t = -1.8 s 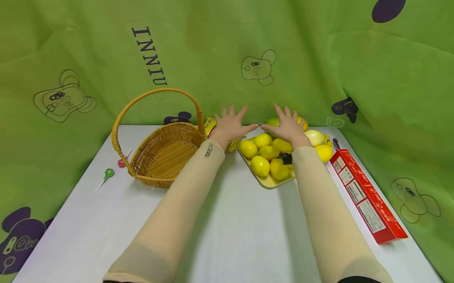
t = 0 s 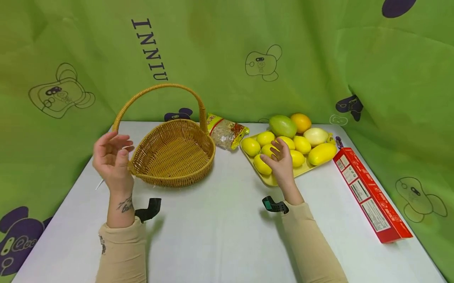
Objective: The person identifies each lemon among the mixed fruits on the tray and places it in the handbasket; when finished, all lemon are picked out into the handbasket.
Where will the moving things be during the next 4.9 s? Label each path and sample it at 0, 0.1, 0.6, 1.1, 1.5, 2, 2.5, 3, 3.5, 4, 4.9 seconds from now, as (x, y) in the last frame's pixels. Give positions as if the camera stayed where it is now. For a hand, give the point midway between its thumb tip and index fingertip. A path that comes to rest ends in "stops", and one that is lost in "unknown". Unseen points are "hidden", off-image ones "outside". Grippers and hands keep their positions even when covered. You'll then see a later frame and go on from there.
yellow lemon: (262, 164) (262, 164) (262, 164) (263, 161) (263, 162) (247, 153) (188, 152) (155, 155) stops
left hand: (117, 139) (103, 141) (116, 144) (121, 144) stops
right hand: (269, 146) (269, 147) (265, 154) (261, 159) (261, 159) (245, 150) (185, 150) (167, 149) (221, 145) (287, 156) (277, 165)

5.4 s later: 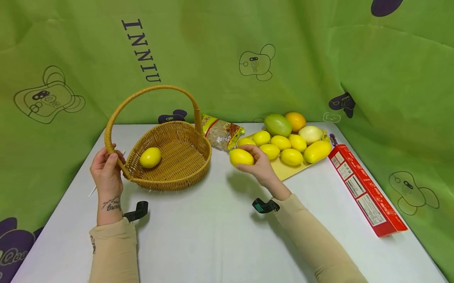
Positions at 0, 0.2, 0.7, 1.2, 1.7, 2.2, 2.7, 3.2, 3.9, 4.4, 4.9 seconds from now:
yellow lemon: (241, 158) (210, 158) (161, 156) (166, 168) stops
yellow lemon: (292, 157) (292, 157) (292, 157) (292, 157) (292, 157) (292, 157) (292, 158) (289, 159) (267, 150) (208, 150) (203, 164)
right hand: (237, 157) (205, 157) (154, 155) (191, 141) (253, 142) (292, 146) (290, 151) (287, 156) (264, 146) (200, 147) (189, 150)

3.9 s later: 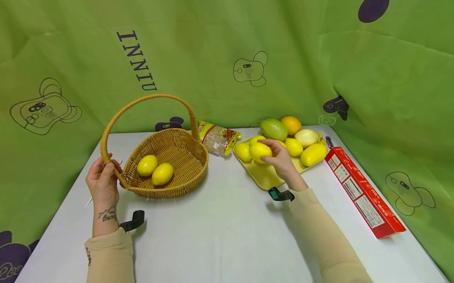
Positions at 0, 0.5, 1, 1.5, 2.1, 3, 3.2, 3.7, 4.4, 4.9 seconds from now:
yellow lemon: (260, 153) (199, 155) (196, 166) stops
yellow lemon: (265, 156) (265, 156) (265, 156) (265, 156) (265, 156) (263, 161) (265, 161) (259, 156) (190, 163) (175, 174)
right hand: (260, 150) (196, 153) (185, 156) (232, 146) (266, 142) (262, 160) (263, 159) (256, 153) (187, 160) (186, 159)

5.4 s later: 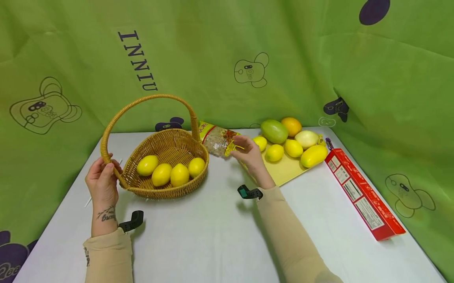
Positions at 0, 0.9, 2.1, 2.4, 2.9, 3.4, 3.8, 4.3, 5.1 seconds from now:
yellow lemon: (275, 153) (273, 156) (255, 147) (225, 153) (188, 168) (184, 179) stops
right hand: (232, 146) (276, 145) (250, 146) (220, 149) (182, 164) (207, 148) (240, 139) (242, 146) (244, 148)

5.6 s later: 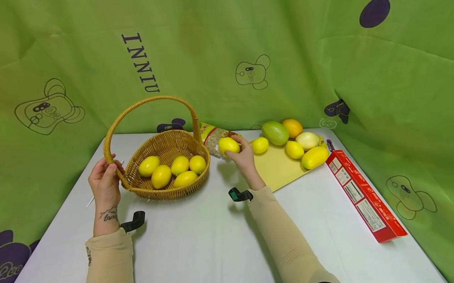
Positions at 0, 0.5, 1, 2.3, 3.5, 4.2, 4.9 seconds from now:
yellow lemon: (229, 147) (181, 164) (166, 181) stops
yellow lemon: (294, 149) (294, 149) (294, 149) (292, 150) (279, 140) (210, 151) (183, 161)
right hand: (228, 144) (179, 161) (187, 154) (294, 138) (278, 136) (206, 147) (178, 145)

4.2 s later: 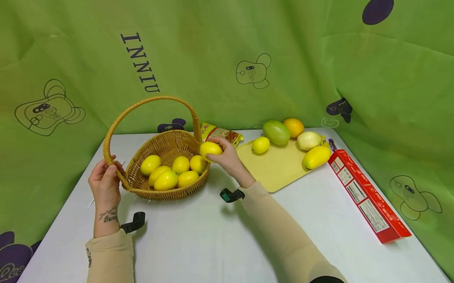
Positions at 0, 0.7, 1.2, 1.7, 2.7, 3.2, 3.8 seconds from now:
yellow lemon: (211, 151) (183, 162) stops
yellow lemon: (260, 145) (260, 145) (260, 145) (260, 145) (260, 145) (246, 138) (197, 158)
right hand: (207, 147) (178, 145) (231, 131) (260, 132) (258, 143) (245, 136) (193, 155)

